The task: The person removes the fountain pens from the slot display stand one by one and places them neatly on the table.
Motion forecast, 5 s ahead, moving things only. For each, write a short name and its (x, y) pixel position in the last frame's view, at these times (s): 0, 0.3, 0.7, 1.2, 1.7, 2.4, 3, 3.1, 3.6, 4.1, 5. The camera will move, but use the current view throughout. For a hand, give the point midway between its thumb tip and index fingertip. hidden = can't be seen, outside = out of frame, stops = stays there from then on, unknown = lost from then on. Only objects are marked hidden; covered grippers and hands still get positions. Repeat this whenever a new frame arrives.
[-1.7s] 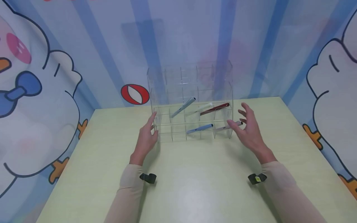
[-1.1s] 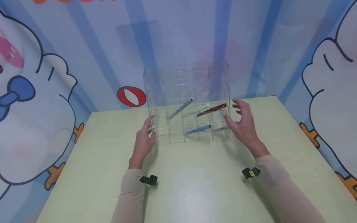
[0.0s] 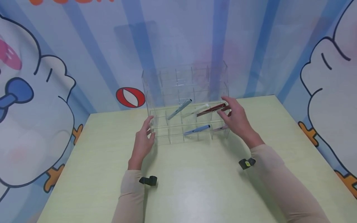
dark red fountain pen: (211, 110) (211, 110) (211, 110) (212, 110) (213, 109) (226, 101) (238, 99) (240, 100) (249, 102) (248, 104) (224, 114)
right hand: (216, 104) (215, 105) (214, 108) (214, 107) (215, 106) (230, 98) (245, 98) (248, 98) (259, 101) (260, 101) (235, 106)

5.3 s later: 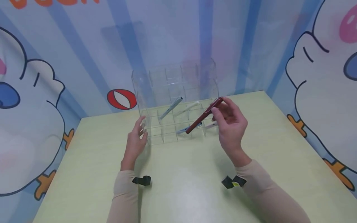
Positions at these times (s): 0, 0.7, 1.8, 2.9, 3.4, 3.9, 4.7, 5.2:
dark red fountain pen: (204, 115) (188, 133) (181, 146) (178, 162) (179, 166) (179, 167) (179, 168) (179, 170)
right hand: (214, 105) (193, 116) (183, 127) (177, 144) (176, 147) (176, 149) (176, 153) (175, 156)

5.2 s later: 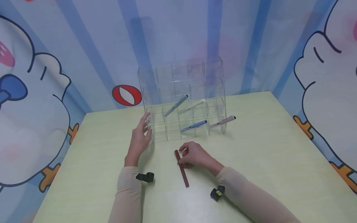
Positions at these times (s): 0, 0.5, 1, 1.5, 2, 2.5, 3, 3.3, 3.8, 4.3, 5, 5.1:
white fountain pen: (192, 107) (192, 107) (192, 107) (192, 107) (192, 107) (193, 108) (193, 107) (193, 107) (193, 105) (195, 103) (201, 98) (202, 97)
right hand: (179, 154) (180, 146) (192, 124) (200, 111) (201, 102) (197, 106) (196, 103) (195, 103) (196, 102) (196, 100) (205, 94) (208, 92)

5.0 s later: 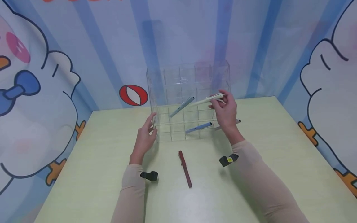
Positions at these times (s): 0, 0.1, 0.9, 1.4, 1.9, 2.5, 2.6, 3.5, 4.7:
white fountain pen: (207, 100) (208, 99) (214, 104) (214, 107) (211, 117) (204, 138) (204, 141) (199, 158) (193, 165)
right hand: (212, 96) (215, 95) (223, 96) (221, 98) (214, 104) (204, 121) (203, 124) (195, 141) (189, 148)

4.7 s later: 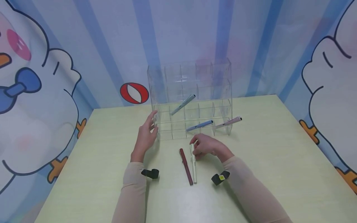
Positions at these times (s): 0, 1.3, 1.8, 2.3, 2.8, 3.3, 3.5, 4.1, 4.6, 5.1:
right hand: (190, 146) (189, 149) (188, 149) (189, 149) (189, 149) (190, 146) (189, 144) (192, 131) (191, 126) (193, 111)

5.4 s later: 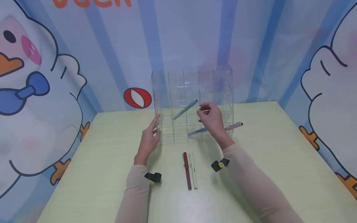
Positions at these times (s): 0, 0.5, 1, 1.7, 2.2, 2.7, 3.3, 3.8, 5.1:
gray-blue fountain pen: (185, 110) (185, 110) (185, 109) (186, 109) (187, 109) (189, 107) (195, 106) (200, 105) (205, 113)
right hand: (197, 108) (196, 103) (193, 103) (192, 103) (193, 104) (196, 102) (202, 102) (208, 102) (213, 103)

